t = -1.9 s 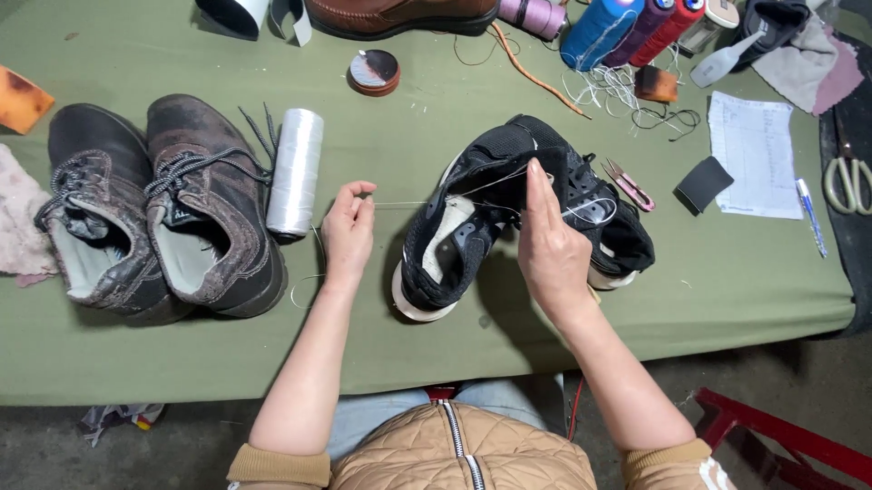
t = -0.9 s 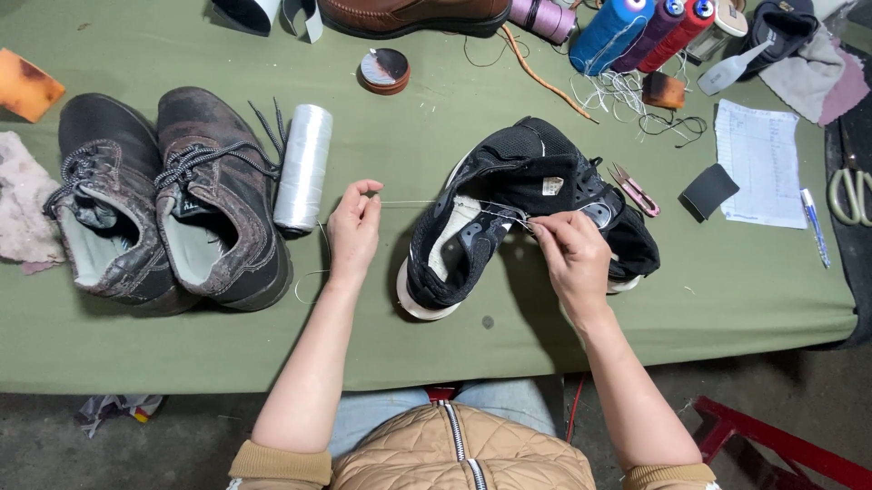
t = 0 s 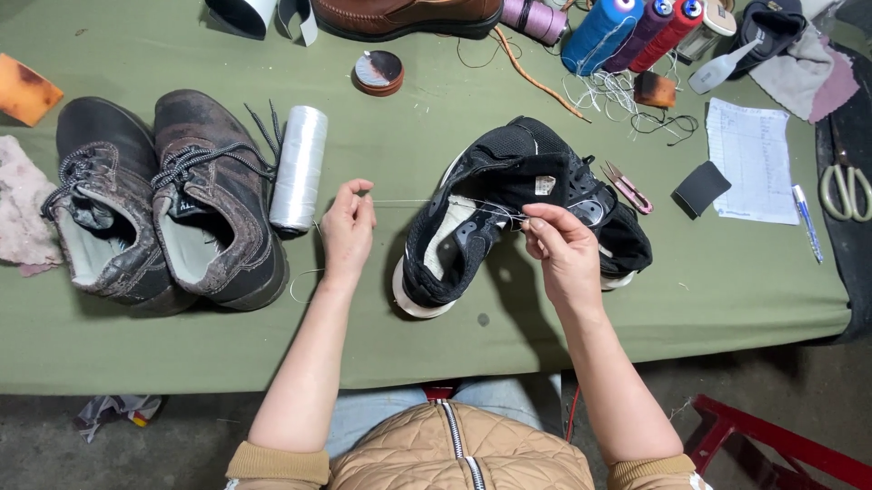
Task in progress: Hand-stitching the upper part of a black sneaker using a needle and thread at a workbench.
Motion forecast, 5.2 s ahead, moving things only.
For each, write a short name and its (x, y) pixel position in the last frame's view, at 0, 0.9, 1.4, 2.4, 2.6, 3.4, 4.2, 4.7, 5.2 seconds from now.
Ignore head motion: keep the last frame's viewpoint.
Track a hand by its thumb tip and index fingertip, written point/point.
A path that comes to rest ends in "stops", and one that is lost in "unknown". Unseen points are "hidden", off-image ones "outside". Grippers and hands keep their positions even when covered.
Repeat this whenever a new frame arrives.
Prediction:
white stitching thread: (413, 201) (500, 215) (496, 208) (496, 174) (489, 174) (489, 180) (503, 197) (504, 190) (484, 185)
left hand: (365, 200)/(371, 190) (498, 226)/(498, 221) (490, 195)/(492, 189) (488, 179)/(491, 177) (477, 172)/(480, 170) (477, 195)/(488, 147) (512, 204)/(517, 159) (467, 207)/(486, 214) (468, 175)/(464, 175)
right hand: (533, 221)/(528, 206) (505, 232)/(511, 201) (514, 197)/(506, 207) (478, 206)/(510, 153) (492, 185)/(480, 195) (496, 205)/(503, 162) (521, 212)/(522, 175) (521, 233)/(528, 154) (490, 238)/(503, 186)

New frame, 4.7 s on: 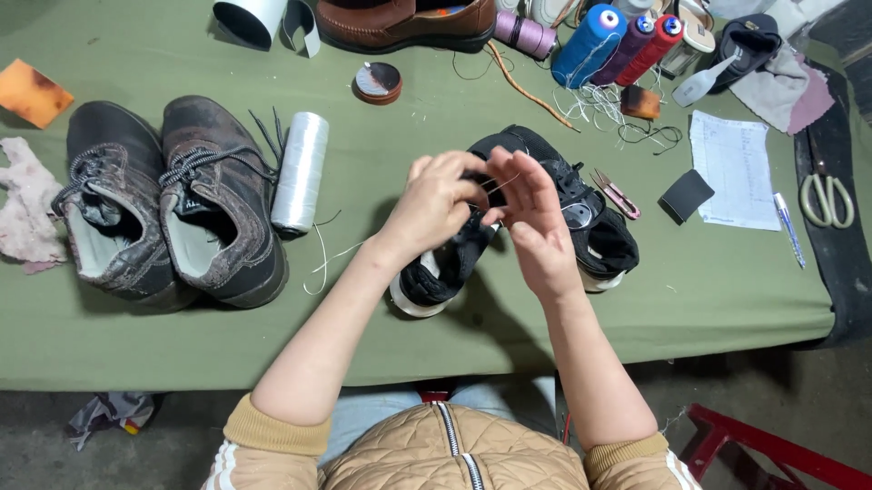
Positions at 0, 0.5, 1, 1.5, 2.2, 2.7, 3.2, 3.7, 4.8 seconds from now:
white stitching thread: (496, 188) (478, 184) (492, 193) (471, 185) (511, 181) (510, 169) (492, 182) (503, 183) (470, 197)
left hand: (462, 206)/(480, 213) (463, 173)/(459, 173) (496, 181)/(507, 176) (449, 169)/(489, 130) (520, 207)/(522, 153) (494, 180)/(498, 188) (484, 139)/(478, 162) (491, 150)/(508, 160) (395, 199)/(404, 205)
right hand: (512, 226)/(518, 153) (484, 236)/(496, 186) (470, 191)/(473, 164) (484, 204)/(472, 208) (517, 162)/(503, 158) (532, 167)/(518, 163) (516, 211)/(496, 220) (506, 197)/(546, 139) (532, 202)/(587, 141)

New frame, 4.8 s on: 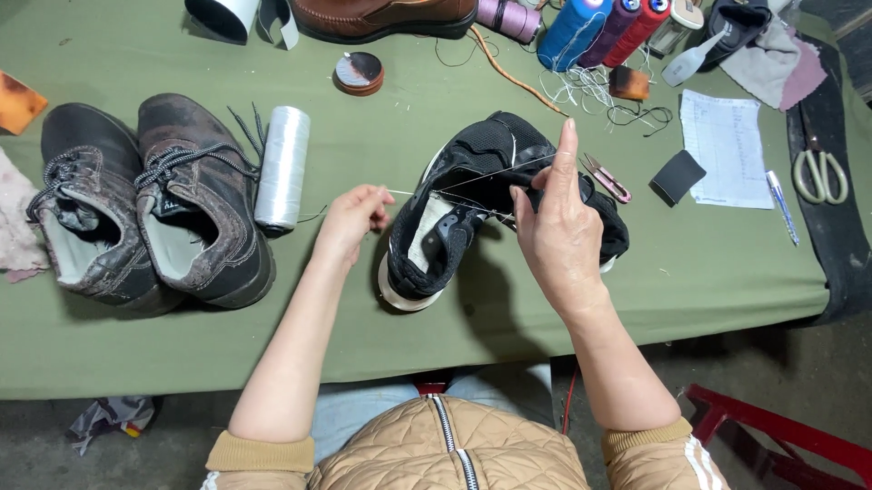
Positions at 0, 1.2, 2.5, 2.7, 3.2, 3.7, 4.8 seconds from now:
black sneaker with white sole, unlaced: (450, 212) (446, 213) (444, 214) (444, 214) (444, 214) (427, 223) (421, 218)
white stitching thread: (456, 188) (388, 200) (457, 192) (463, 199) (469, 198) (468, 214) (462, 211)
left hand: (382, 192)/(392, 199) (317, 166)/(328, 177) (155, 148)/(152, 168) (337, 194)/(344, 175) (354, 171)/(357, 187) (299, 150)/(313, 161) (292, 185)/(265, 175)
right hand: (519, 191)/(571, 124) (457, 203)/(464, 198) (705, 135)/(686, 146) (688, 137)/(671, 145) (683, 157)/(684, 157) (655, 163)/(648, 156) (532, 199)/(526, 190)

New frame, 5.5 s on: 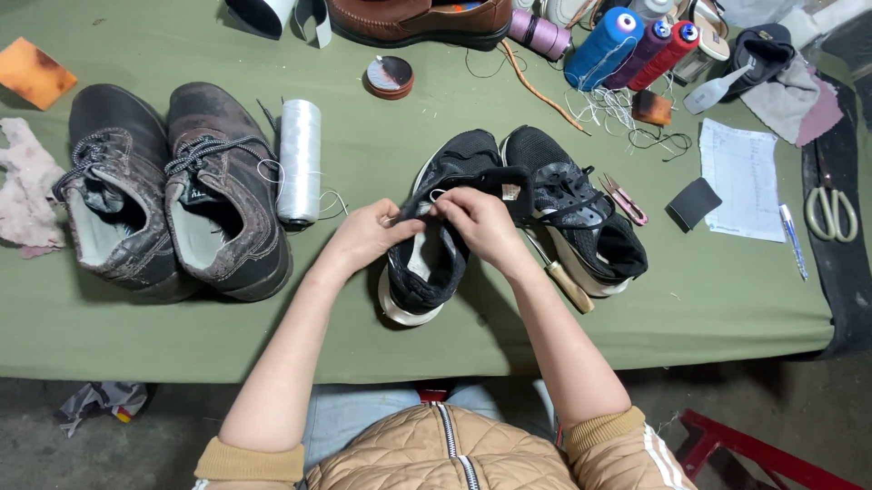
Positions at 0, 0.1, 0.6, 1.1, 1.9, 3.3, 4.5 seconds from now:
black sneaker with white sole, unlaced: (436, 231) (435, 227) (435, 227) (434, 225) (459, 229) (432, 224) (441, 222)
white stitching thread: (437, 195) (444, 190) (442, 194) (404, 205) (417, 213) (305, 220) (305, 220)
wooden-handled stitching awl: (565, 283) (565, 283) (565, 283) (565, 283) (565, 283) (555, 273) (457, 240)
left hand: (423, 229)/(403, 230) (386, 197)/(397, 224) (386, 169)/(392, 186) (384, 169)/(389, 185) (392, 188)/(399, 212) (397, 235)/(375, 209) (402, 225)/(402, 222)
right hand: (441, 204)/(433, 210) (448, 199)/(440, 208) (445, 190)/(447, 208) (460, 191)/(455, 214) (520, 201)/(515, 224) (572, 284)/(574, 276) (466, 252)/(466, 232)

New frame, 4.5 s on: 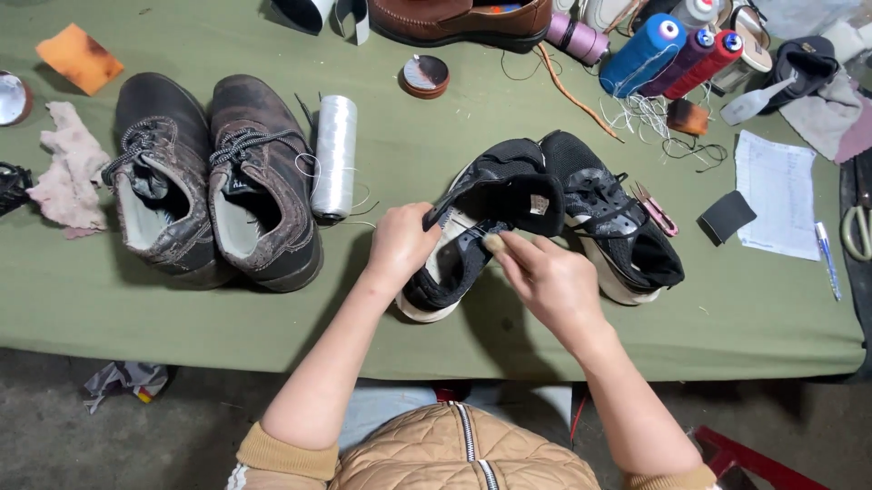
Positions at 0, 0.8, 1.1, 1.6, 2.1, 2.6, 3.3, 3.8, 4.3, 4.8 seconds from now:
white stitching thread: (362, 222) (362, 222) (362, 222) (362, 222) (385, 281) (435, 205) (430, 213) (422, 212) (360, 220) (363, 222)
wooden-handled stitching awl: (493, 244) (482, 227) (480, 225) (482, 232) (486, 233) (493, 234) (489, 232) (479, 228) (491, 235) hidden
left hand: (435, 225)/(433, 222) (431, 220)/(428, 223) (432, 237)/(426, 233) (440, 247)/(436, 242) (443, 229)/(438, 230) (429, 222)/(429, 221) (428, 228)/(434, 227) (421, 227)/(432, 223) (427, 230)/(436, 229) (432, 230)/(439, 230)
right hand: (501, 256)/(501, 235) (491, 235)/(492, 220) (494, 241)/(487, 221) (491, 249)/(486, 227) (484, 244)/(480, 222) (491, 245)/(485, 223) (488, 244)/(485, 223) (493, 247)/(491, 222) (486, 239)/(494, 229) (498, 242)/(504, 233)

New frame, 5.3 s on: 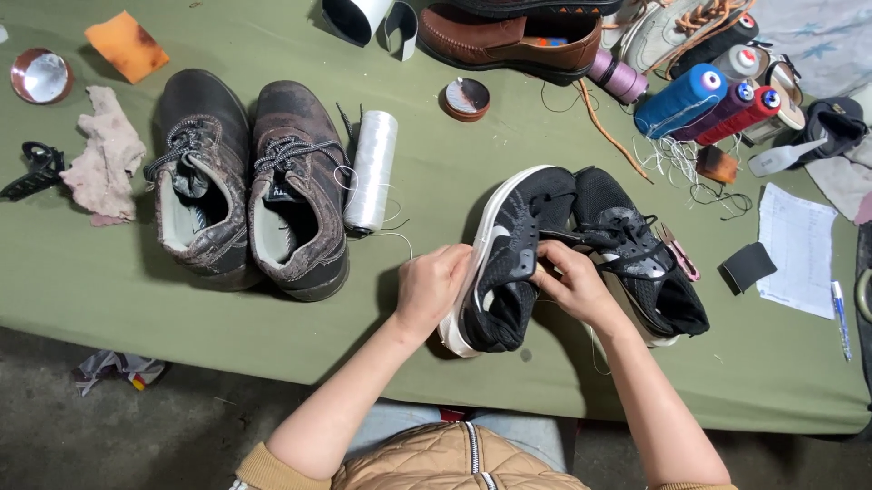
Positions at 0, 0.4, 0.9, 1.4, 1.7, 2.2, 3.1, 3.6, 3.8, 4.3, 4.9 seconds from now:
black sneaker with white sole, unlaced: (504, 257) (505, 259) (514, 264) (518, 267) (515, 265) (532, 258) (540, 282) (535, 290) (529, 286) (520, 292) (525, 294)
white stitching thread: (407, 242) (407, 244) (407, 246) (409, 245) (485, 247) (427, 262) (427, 262) (427, 262) (427, 262) (530, 289) (534, 294)
wooden-handled stitching awl: hidden hidden hidden hidden hidden (545, 292) (554, 297) (564, 306) (556, 303) (551, 304) (564, 311)
left hand: (464, 257)/(471, 257) (463, 259)/(470, 256) (474, 260)/(478, 260) (479, 259)/(482, 252) (478, 257)/(481, 237) (540, 326)/(520, 260) (509, 255)/(518, 244) (504, 260)/(511, 243) (493, 252)/(502, 235) (499, 265)/(495, 250) (502, 268)/(501, 262)
right hand: (527, 272)/(530, 262) (529, 273)/(530, 261) (542, 285)/(542, 269) (546, 294)/(548, 272) (539, 293)/(548, 276) (539, 294)/(552, 282) (550, 308)/(561, 297) (567, 316)/(566, 315) (555, 312)/(562, 305) (555, 311)/(554, 313) (566, 314)/(563, 320)

